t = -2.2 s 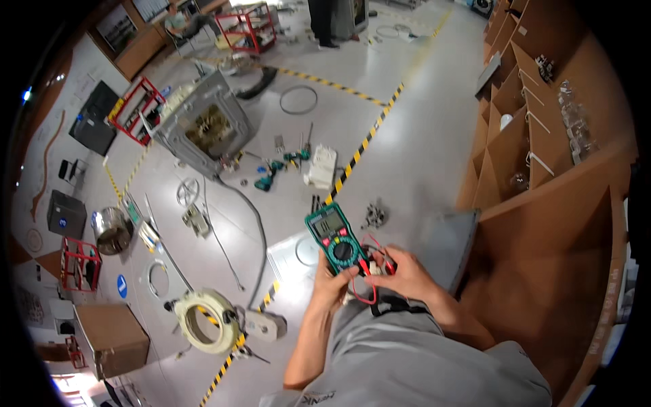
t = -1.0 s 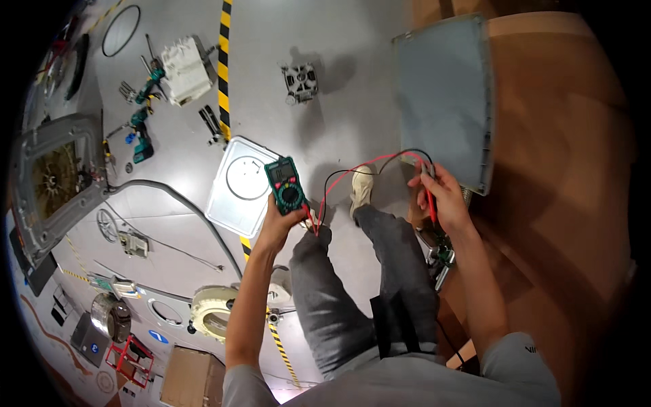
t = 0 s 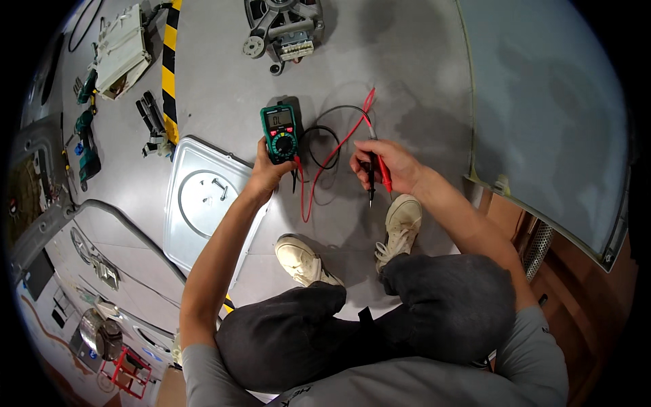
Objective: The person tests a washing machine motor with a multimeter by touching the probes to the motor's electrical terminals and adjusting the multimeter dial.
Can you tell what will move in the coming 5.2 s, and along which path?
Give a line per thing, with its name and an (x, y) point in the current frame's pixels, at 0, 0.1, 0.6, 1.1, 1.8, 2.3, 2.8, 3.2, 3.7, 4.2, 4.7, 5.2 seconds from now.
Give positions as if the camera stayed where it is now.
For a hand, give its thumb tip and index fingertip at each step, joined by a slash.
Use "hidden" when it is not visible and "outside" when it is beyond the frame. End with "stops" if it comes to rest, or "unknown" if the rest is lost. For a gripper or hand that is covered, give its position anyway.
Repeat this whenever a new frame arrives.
red test probe with lead: (384, 169) (380, 167) (373, 163) (359, 145) (388, 148) (347, 165) (341, 149) (324, 143) (330, 152) (340, 146) (349, 135) (354, 75)
black test probe with lead: (371, 173) (365, 171) (355, 166) (338, 147) (330, 148) (331, 171) (329, 160) (358, 160) (348, 157) (351, 144) (354, 143) (360, 84)
left hand: (295, 162)/(276, 134) (296, 163)/(278, 134) (294, 157)/(272, 134) (309, 156)/(310, 154) (328, 160)/(326, 143) (331, 167)/(332, 158) (341, 170)/(331, 162) (331, 155)/(335, 151) (335, 161)/(328, 149) (340, 170)/(333, 157) (323, 153)/(327, 148) (291, 139)/(308, 148)
right hand: (359, 141)/(372, 160) (356, 138)/(364, 160) (352, 133)/(349, 158) (340, 109)/(336, 143) (360, 104)/(362, 148) (329, 147)/(329, 151) (330, 149)/(332, 149) (344, 143)/(346, 148) (348, 134)/(338, 132) (339, 140)/(338, 144) (349, 129)/(336, 134) (344, 74)/(337, 73)

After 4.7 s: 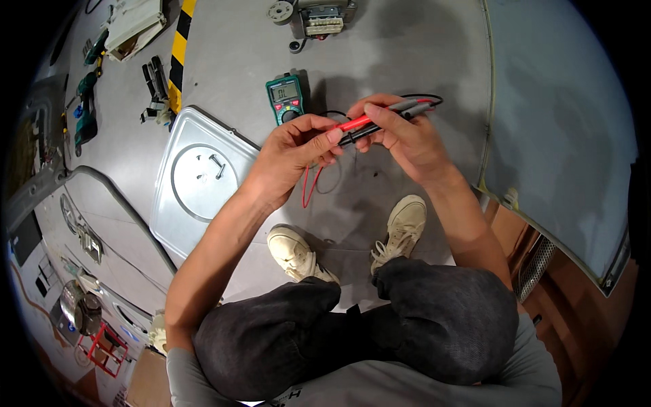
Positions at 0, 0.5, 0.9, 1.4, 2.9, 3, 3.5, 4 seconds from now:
red test probe with lead: (368, 118) (383, 54) (353, 5) (327, 11) (328, 11) (326, 12) (327, 10) (332, 12)
black test probe with lead: (373, 126) (388, 65) (371, 8) (354, 5) stops
left hand: (337, 133)/(341, 130) (302, 117)/(318, 130) (316, 124)/(327, 138) (324, 129)/(333, 142) (329, 134)/(336, 144) stops
right hand: (371, 110)/(354, 115) (374, 51)/(364, 51) (338, 12)/(342, 11) (327, 9)/(330, 12) (329, 14)/(332, 10) (329, 14)/(331, 10) (325, 13)/(328, 11) (330, 12)/(334, 12)

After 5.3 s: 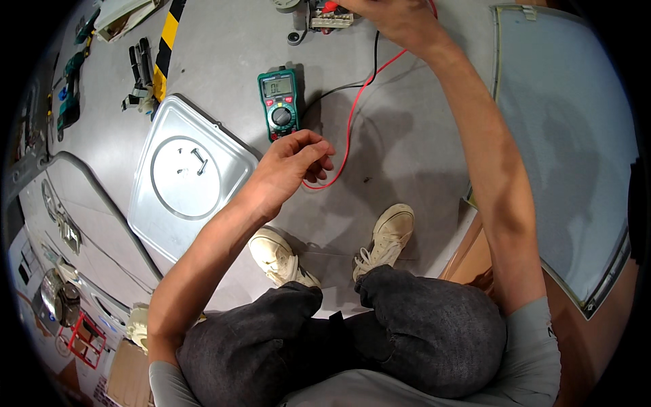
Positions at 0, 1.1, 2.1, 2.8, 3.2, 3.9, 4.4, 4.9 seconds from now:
red test probe with lead: (332, 6) (356, 7) (379, 123) (331, 142) (325, 137) (346, 146) (355, 163) (330, 115)
black test probe with lead: hidden hidden (389, 129) (349, 157) (337, 150) (329, 155) (346, 159) (328, 120)
left hand: (326, 142)/(332, 152) (326, 145)/(332, 155) (319, 166)/(319, 171) (326, 170)/(325, 163) (323, 163)/(324, 158) (337, 180)/(335, 175) (337, 185)/(336, 180) (278, 119)/(274, 109)
right hand: outside/(341, 4) outside/(369, 2) (372, 109)/(370, 125) (332, 149)/(331, 153) (333, 155)/(327, 144) (328, 161)/(336, 158) (337, 147)/(342, 161) (314, 116)/(314, 123)

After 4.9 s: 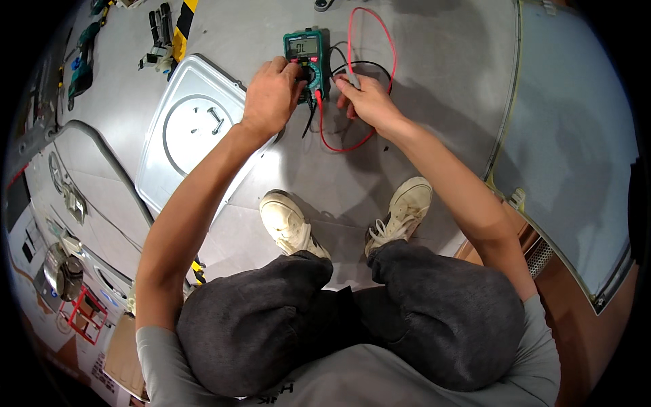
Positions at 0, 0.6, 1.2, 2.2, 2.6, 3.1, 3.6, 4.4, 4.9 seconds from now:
green digital multimeter: (307, 64) (304, 66) (304, 64) (321, 57) stops
red test probe with lead: (353, 80) (334, 72) (333, 71) (435, 81) (425, 99) (406, 119) (438, 47) outside outside
black test probe with lead: (351, 85) (338, 72) (338, 71) (347, 63) (345, 73) (338, 98) (277, 34) (324, 26) (325, 23)
left hand: (301, 80)/(297, 70) (299, 86)/(302, 74) (300, 83)/(300, 70) (342, 86)/(345, 77) (355, 92)/(356, 86) (351, 95)/(353, 99) (309, 21)/(320, 22) (338, 22)/outside (338, 16)/outside
right hand: (337, 80)/(336, 88) (315, 89)/(327, 78) (319, 84)/(333, 83) (428, 38)/(408, 63) (392, 71)/(389, 87) (367, 123)/(368, 124) (471, 16)/(421, 36) outside outside

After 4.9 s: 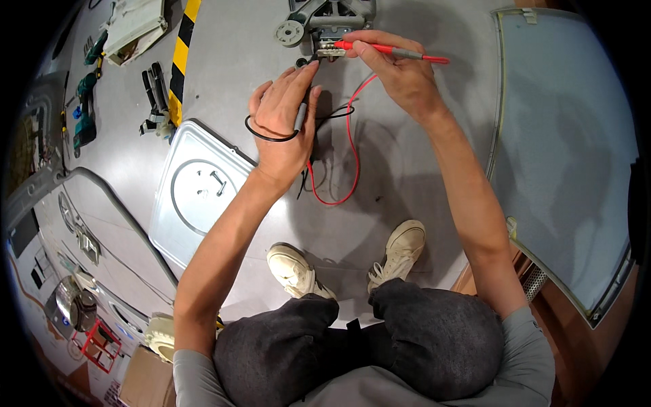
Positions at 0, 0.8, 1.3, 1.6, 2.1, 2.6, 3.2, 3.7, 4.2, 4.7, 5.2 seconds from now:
red test probe with lead: (378, 49) (340, 54) (344, 47) stops
black test probe with lead: (304, 100) (288, 90) stops
right hand: (357, 47)/(349, 44) (350, 44)/(346, 47) (352, 41)/(348, 45) (354, 42)/(350, 45) (355, 43)/(350, 44) (355, 43)/(350, 42) (355, 42)/(349, 43) (353, 42)/(349, 47) (353, 43)/(354, 53) (354, 43)/(363, 58) (354, 43)/(364, 55)

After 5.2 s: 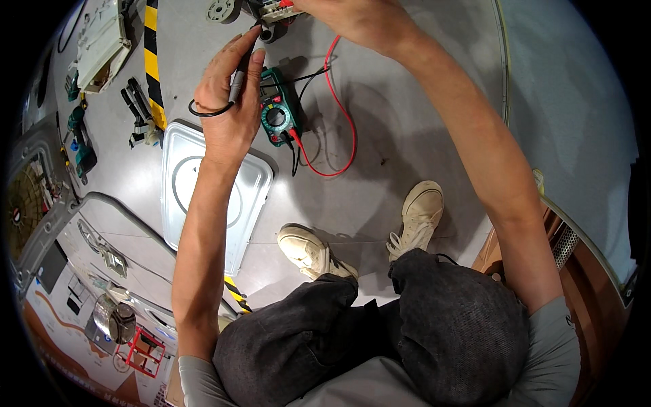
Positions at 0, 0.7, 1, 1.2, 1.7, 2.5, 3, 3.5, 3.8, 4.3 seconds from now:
right hand: outside/(312, 5) outside outside outside outside outside outside outside outside outside

